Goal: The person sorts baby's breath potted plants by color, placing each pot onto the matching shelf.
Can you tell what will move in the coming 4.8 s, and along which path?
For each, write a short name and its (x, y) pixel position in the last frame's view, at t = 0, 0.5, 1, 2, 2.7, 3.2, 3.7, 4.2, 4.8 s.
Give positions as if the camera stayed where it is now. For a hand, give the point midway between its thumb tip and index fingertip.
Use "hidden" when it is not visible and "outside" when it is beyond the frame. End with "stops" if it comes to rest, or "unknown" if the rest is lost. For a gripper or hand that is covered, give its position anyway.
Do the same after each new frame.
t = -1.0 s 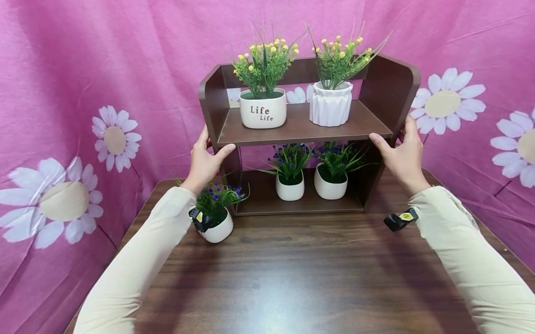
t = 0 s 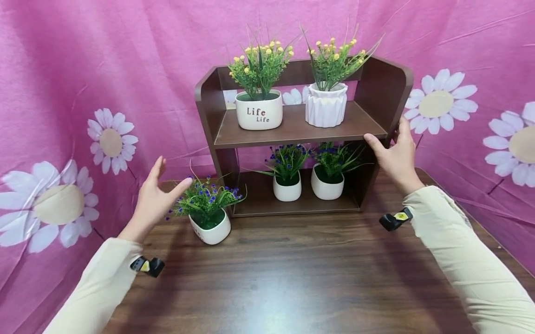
purple baby's breath in white pot: (210, 218) (210, 218) (210, 217) (209, 215) (208, 213) (207, 216) (219, 231) (245, 222) (253, 194)
left hand: (177, 167) (179, 221) (209, 228) (207, 220) (209, 219) (208, 223) (220, 236) (247, 227) (255, 201)

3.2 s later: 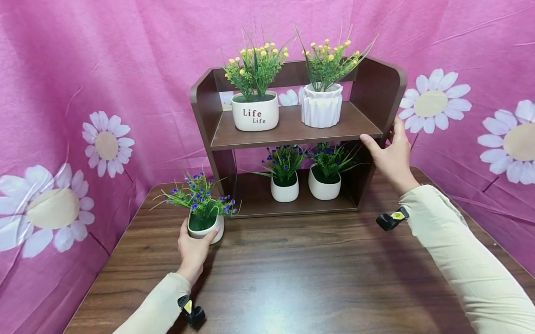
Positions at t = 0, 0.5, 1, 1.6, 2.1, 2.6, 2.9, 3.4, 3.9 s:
purple baby's breath in white pot: (204, 218) (216, 232) (242, 223) (250, 195) (251, 187) (251, 183) stops
left hand: (205, 225) (218, 238) (245, 228) (252, 202) (254, 192) (253, 188) (252, 187) (251, 190) (250, 191)

